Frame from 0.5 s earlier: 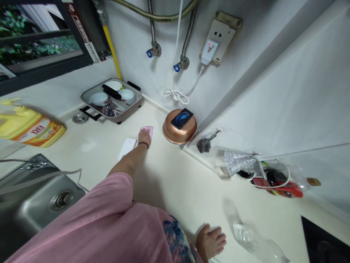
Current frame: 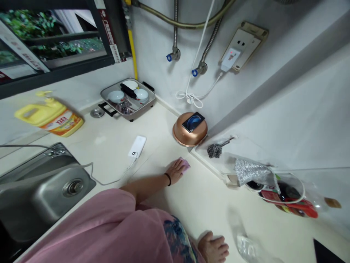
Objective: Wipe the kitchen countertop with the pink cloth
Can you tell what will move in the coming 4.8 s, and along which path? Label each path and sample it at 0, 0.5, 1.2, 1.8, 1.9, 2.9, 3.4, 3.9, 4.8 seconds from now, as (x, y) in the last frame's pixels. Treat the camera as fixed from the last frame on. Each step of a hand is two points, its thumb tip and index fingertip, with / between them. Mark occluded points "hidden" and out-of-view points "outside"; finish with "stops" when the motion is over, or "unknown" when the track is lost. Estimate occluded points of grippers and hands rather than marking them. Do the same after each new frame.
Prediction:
pink cloth: (184, 165) (162, 134) (185, 177) (159, 139) (160, 142) (153, 157) (167, 175) (154, 168) (152, 166)
clear plastic bottle: (254, 252) (254, 252) (254, 252) (254, 252) (254, 252) (254, 252) (254, 252) (227, 230) (185, 196)
left hand: (181, 174)/(186, 166) (169, 141)/(168, 137) (180, 187)/(186, 178) (161, 145)/(159, 139) (162, 149)/(161, 142) (156, 165)/(154, 156) (166, 186)/(168, 175) (155, 178)/(156, 168) (152, 175)/(152, 165)
right hand: (206, 231)/(213, 231) (208, 232)/(215, 231) (212, 233)/(219, 233) (210, 232)/(219, 233) (210, 232)/(220, 233) (214, 236)/(224, 239) unknown

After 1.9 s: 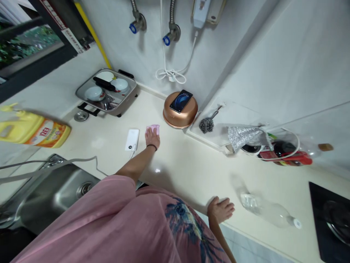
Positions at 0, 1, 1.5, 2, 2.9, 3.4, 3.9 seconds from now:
pink cloth: (154, 130) (151, 146) (168, 159) (154, 156) (151, 155) (165, 157) (178, 153)
clear plastic bottle: (269, 210) (269, 210) (269, 210) (237, 196) (187, 173) (245, 194) (256, 203)
left hand: (158, 137)/(155, 130) (155, 153)/(151, 145) (169, 169)/(169, 159) (157, 165)/(155, 155) (153, 163)/(152, 153) (168, 167)/(168, 157) (178, 161)/(178, 155)

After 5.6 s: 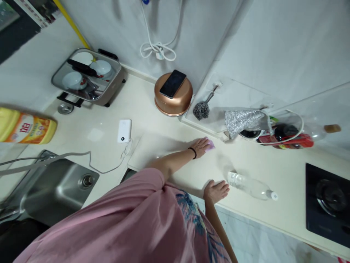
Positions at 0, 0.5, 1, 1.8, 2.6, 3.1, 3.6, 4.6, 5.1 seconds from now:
pink cloth: (208, 145) (156, 116) (200, 147) (151, 128) (138, 145) (187, 166) (159, 145) (201, 135) (224, 141)
left hand: (202, 152)/(211, 144) (159, 123)/(156, 116) (195, 156)/(201, 147) (155, 136)/(154, 127) (143, 152)/(141, 144) (187, 175)/(191, 168) (162, 154)/(163, 145) (202, 146)/(204, 137) (222, 150)/(228, 142)
right hand: (214, 182)/(225, 181) (214, 181)/(225, 181) (213, 182)/(225, 181) (214, 181)/(225, 181) (214, 181)/(224, 179) (218, 188)/(227, 181) (219, 190)/(226, 183) stops

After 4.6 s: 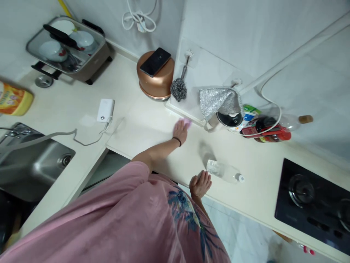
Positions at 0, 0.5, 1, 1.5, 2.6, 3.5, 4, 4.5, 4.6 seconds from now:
pink cloth: (185, 123) (209, 131) (192, 167) (184, 128) (183, 122) (136, 112) (195, 159) (122, 127) (123, 130)
left hand: (185, 134)/(189, 126) (206, 140)/(212, 132) (187, 171)/(194, 170) (182, 138)/(187, 130) (181, 130)/(184, 122) (150, 120)/(150, 115) (191, 167)/(199, 162) (127, 134)/(123, 126) (127, 137)/(122, 129)

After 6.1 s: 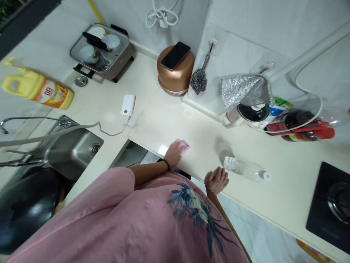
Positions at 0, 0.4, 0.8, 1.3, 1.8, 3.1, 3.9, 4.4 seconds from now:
pink cloth: (182, 146) (212, 164) (207, 163) (207, 163) (207, 163) (225, 135) (182, 144) (183, 142)
clear plastic bottle: (246, 169) (246, 169) (246, 169) (246, 169) (246, 169) (246, 169) (243, 167) (241, 178)
white power bank with cable: (129, 104) (129, 104) (131, 105) (134, 106) (171, 128) (174, 132) stops
left hand: (180, 156)/(185, 147) (207, 167)/(213, 159) unknown
right hand: (212, 174)/(220, 168) (212, 174)/(221, 168) (212, 174)/(220, 168) (212, 174)/(220, 168) (211, 174)/(219, 168) (230, 189)/(237, 184) (236, 172)/(248, 160) (238, 180)/(242, 167)

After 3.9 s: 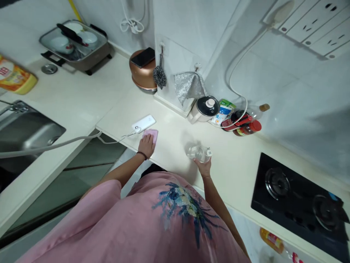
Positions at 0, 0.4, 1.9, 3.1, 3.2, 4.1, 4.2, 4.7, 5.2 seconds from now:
pink cloth: (151, 136) (152, 135) (177, 122) (213, 132) (214, 132) (204, 150) (208, 139) (205, 168) (203, 132)
clear plastic bottle: (199, 153) (198, 163) (230, 178) stops
left hand: (154, 145)/(153, 136) (155, 142)/(154, 133) (184, 134)/(183, 123) (213, 138)/(217, 130) (214, 138)/(219, 131) (201, 158)/(207, 151) (207, 147)/(211, 141) (201, 178)/(208, 173) (201, 142)/(208, 133)
right hand: (194, 158)/(206, 149) (196, 165)/(202, 156) (215, 183)/(220, 182) (211, 181)/(217, 182) stops

